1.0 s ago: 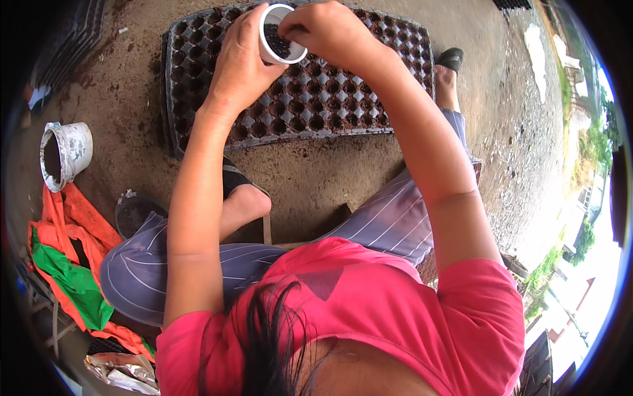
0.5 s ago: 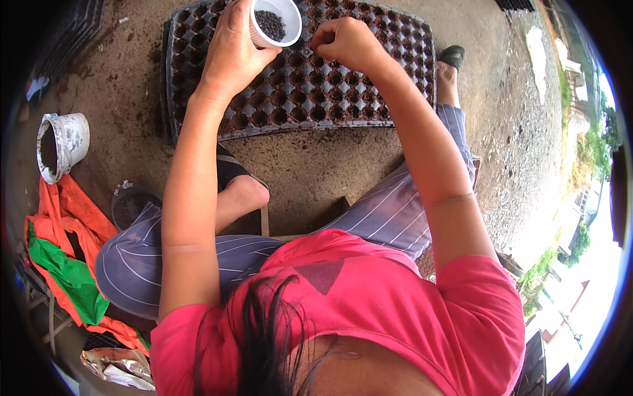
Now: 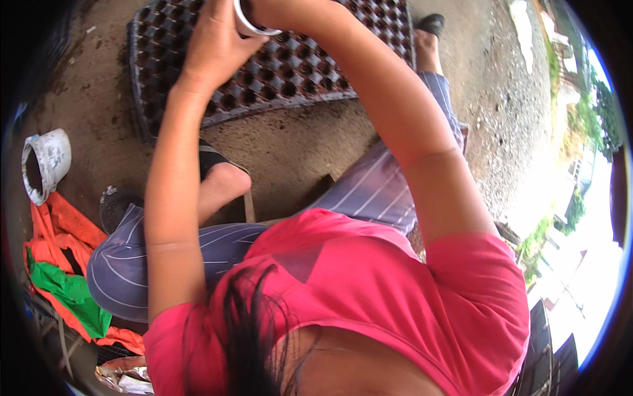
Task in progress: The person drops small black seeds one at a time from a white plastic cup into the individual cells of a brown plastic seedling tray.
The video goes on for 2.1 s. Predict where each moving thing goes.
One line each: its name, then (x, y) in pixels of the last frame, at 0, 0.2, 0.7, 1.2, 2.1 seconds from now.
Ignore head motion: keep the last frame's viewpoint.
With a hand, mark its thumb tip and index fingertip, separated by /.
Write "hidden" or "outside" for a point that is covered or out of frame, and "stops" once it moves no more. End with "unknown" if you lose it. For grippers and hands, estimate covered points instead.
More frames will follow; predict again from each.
right hand: (237, 7)/(243, 2) (243, 6)/(243, 3) (292, 44)/(286, 37) (256, 5)/(261, 1) (295, 66)/(290, 58)

